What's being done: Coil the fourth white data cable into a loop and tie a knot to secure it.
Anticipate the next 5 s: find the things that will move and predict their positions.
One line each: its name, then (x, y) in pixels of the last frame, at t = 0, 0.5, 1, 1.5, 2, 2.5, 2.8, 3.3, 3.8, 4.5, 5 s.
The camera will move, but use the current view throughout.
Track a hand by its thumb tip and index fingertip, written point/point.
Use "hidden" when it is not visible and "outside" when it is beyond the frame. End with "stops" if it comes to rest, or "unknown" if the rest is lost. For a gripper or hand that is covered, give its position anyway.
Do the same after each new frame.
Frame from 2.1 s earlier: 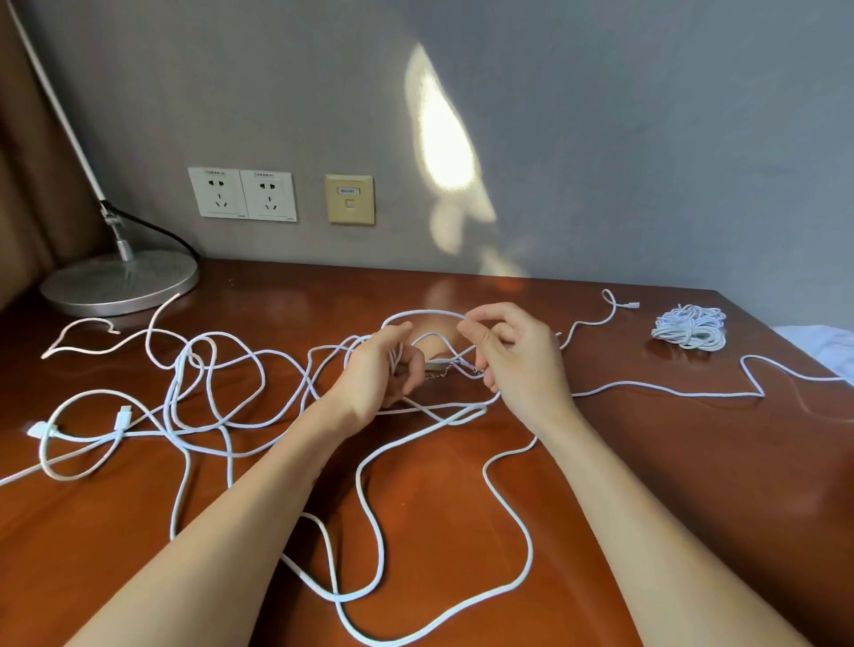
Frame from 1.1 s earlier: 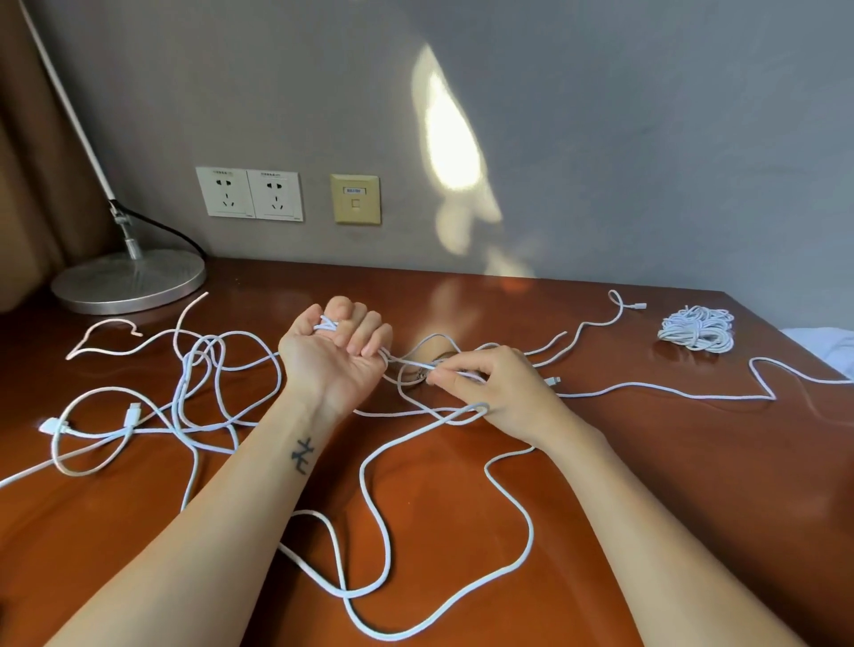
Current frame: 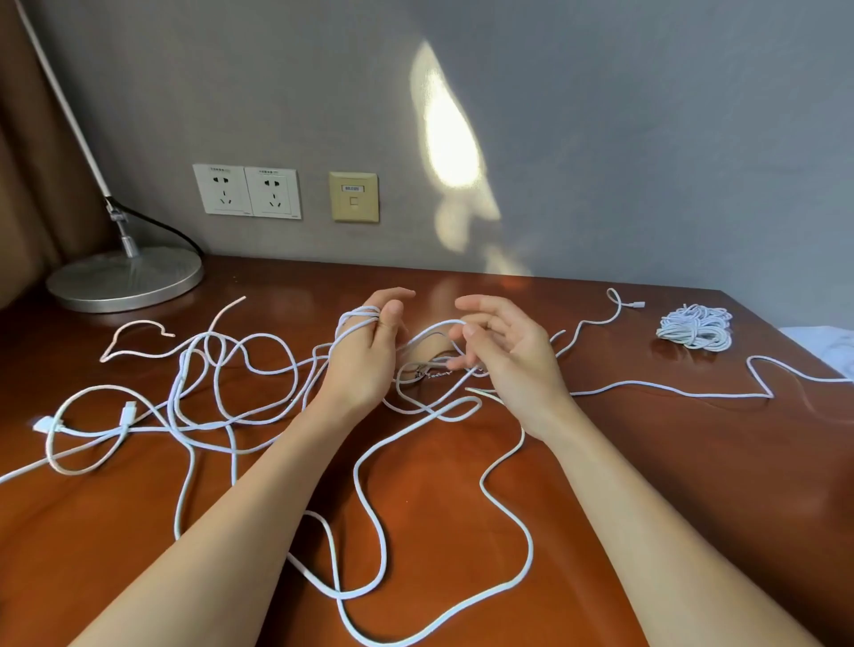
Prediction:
white data cable: (360, 315) (374, 324) (356, 317) (365, 329) (375, 338) (322, 312) (330, 316) (347, 314) (361, 320) (357, 315) (357, 325)
left hand: (390, 298)/(412, 297) (428, 334)/(427, 337) (397, 305)/(384, 345) (416, 313)/(378, 367) (385, 314)/(391, 363) (319, 301)/(341, 296) (316, 297)/(348, 284) (378, 293)/(400, 294) (396, 307)/(415, 330) (397, 322)/(390, 340) (397, 316)/(384, 349)
right hand: (469, 327)/(457, 306) (480, 321)/(480, 306) (439, 358)/(435, 362) (483, 312)/(469, 335) (467, 325)/(467, 328) (433, 355)/(419, 365) (429, 370)/(411, 371) (461, 339)/(457, 289) (460, 330)/(463, 279) (465, 326)/(458, 331) (478, 320)/(464, 310)

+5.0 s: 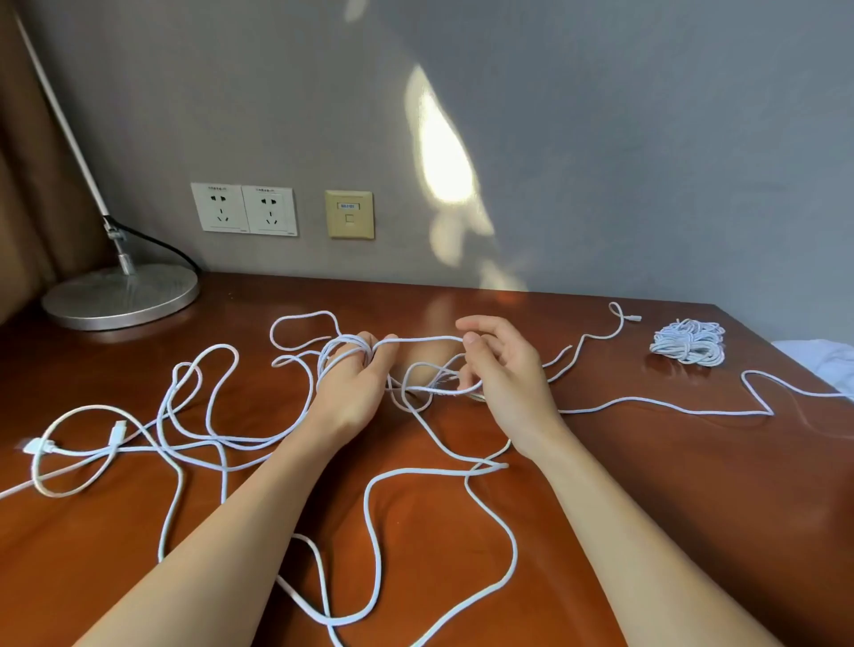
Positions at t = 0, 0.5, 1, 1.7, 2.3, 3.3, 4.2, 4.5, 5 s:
white data cable: (350, 343) (348, 342) (353, 343) (353, 342) (321, 329) (343, 329) (334, 328) (339, 330) (345, 333)
left hand: (390, 334)/(377, 366) (401, 339)/(374, 376) (396, 328)/(362, 379) (365, 327)/(344, 361) (316, 313)/(326, 332) (375, 312)/(395, 343) (377, 330)/(375, 334) (382, 327)/(381, 339) (388, 329)/(388, 342)
right hand: (470, 337)/(456, 327) (475, 336)/(471, 329) (473, 337)/(463, 325) (459, 350)/(454, 348) (430, 375)/(405, 368) (455, 350)/(448, 315) (450, 346)/(441, 353) (456, 341)/(447, 345) (469, 329)/(447, 342)

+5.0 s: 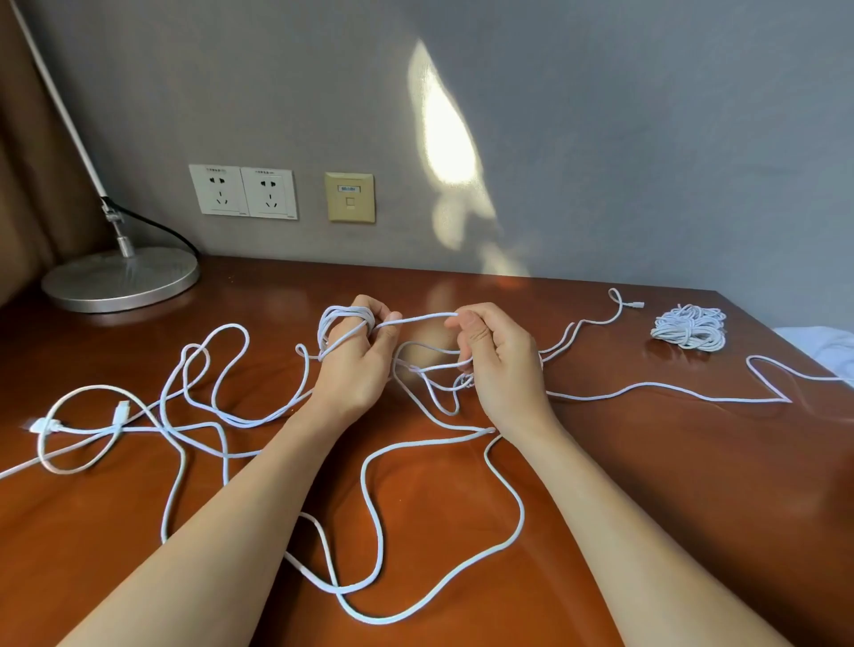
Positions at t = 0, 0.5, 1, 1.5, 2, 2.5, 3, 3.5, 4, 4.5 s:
white data cable: (347, 315) (350, 314) (351, 314) (379, 326) (340, 315) (350, 332) (299, 307) (339, 309) (355, 318) (399, 352)
left hand: (390, 311)/(390, 324) (389, 312)/(390, 326) (400, 307)/(376, 354) (411, 319)/(383, 373) (345, 306)/(334, 340) (302, 309)/(287, 327) (312, 282)/(336, 306) (370, 291)/(384, 320) (393, 296)/(394, 361) (378, 282)/(402, 389)
right hand: (472, 311)/(449, 324) (464, 310)/(442, 326) (467, 318)/(442, 322) (461, 315)/(470, 325) (443, 334)/(445, 341) (435, 343)/(427, 351) (431, 349)/(411, 343) (465, 334)/(445, 313) (456, 320)/(441, 309) (441, 328)/(427, 326)

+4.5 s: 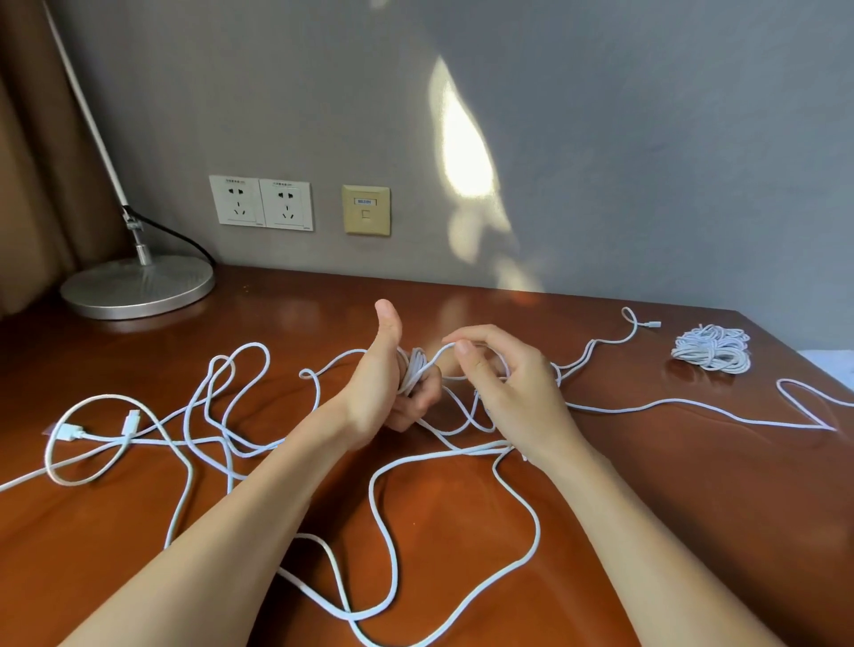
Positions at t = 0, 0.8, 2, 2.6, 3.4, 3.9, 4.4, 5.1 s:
white data cable: (415, 368) (431, 395) (449, 384) (449, 385) (446, 379) (455, 364) (460, 354) (457, 361)
left hand: (396, 296)/(417, 407) (421, 308)/(443, 444) (439, 333)/(466, 373) (440, 338)/(458, 374) (425, 379)/(441, 359) (436, 350)/(453, 345) (441, 341)/(449, 355) (433, 341)/(440, 353)
right hand: (459, 344)/(444, 342) (451, 370)/(418, 355) (472, 343)/(461, 358) (483, 352)/(455, 349) (467, 350)/(458, 354) (484, 339)/(469, 344) (492, 332)/(478, 330) (494, 327)/(480, 331)

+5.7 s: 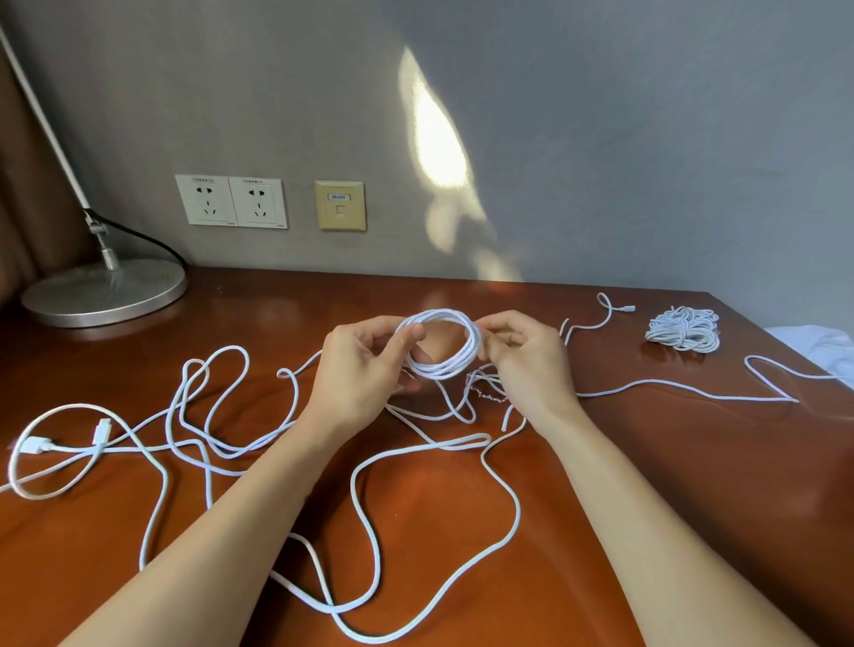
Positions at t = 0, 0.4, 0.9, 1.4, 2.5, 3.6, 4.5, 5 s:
white data cable: (439, 344) (414, 321) (396, 318) (395, 334) (474, 377) (432, 322) (417, 339) (449, 365)
left hand: (416, 324)/(426, 333) (386, 312)/(399, 332) (366, 311)/(386, 329) (366, 322)/(378, 343) (454, 354)/(452, 371) (396, 322)/(414, 345) (402, 325)/(407, 339) (431, 346)/(438, 363)
right hand: (478, 330)/(471, 329) (434, 360)/(428, 363) (425, 370)/(432, 379) (423, 361)/(421, 360) (498, 308)/(481, 333) (449, 336)/(442, 348) (445, 340)/(435, 346) (464, 334)/(455, 332)

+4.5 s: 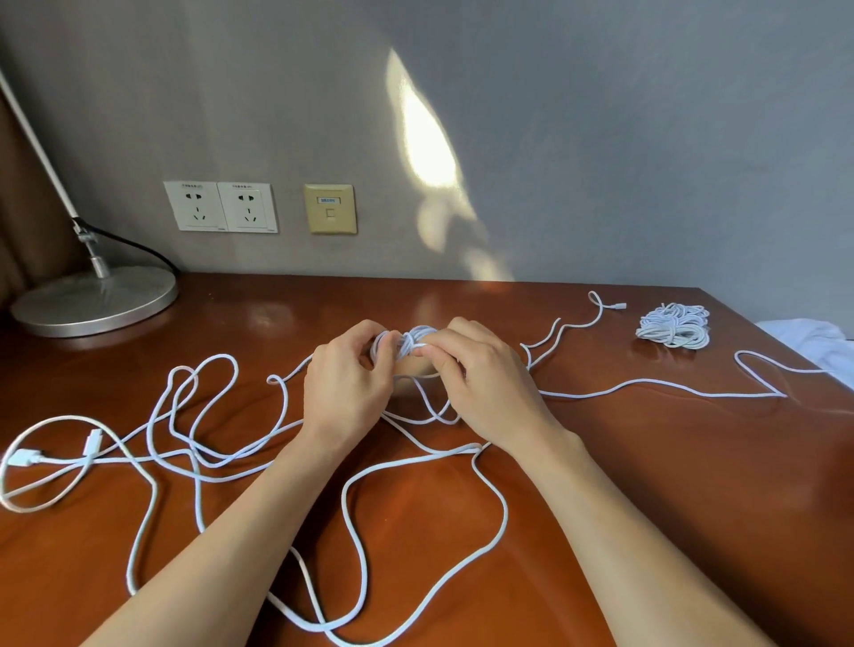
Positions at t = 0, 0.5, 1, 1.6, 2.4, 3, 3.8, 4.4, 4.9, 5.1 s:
white data cable: (406, 343) (437, 368) (441, 372) (410, 326) (417, 361) (437, 359) (423, 363) (427, 364) stops
left hand: (390, 329)/(395, 343) (419, 350)/(426, 366) (415, 354)/(427, 374) (379, 323)/(400, 350) (398, 340)/(405, 354) (446, 351)/(433, 352) (417, 367)/(418, 351) (424, 367)/(422, 351) stops
right hand: (433, 344)/(423, 350) (452, 337)/(443, 335) (466, 335)/(455, 338) (436, 352)/(432, 355) (443, 344)/(428, 348) (458, 331)/(445, 335) (444, 354)/(430, 352) (450, 335)/(431, 336) (453, 351)/(443, 350) (452, 346)/(441, 351)

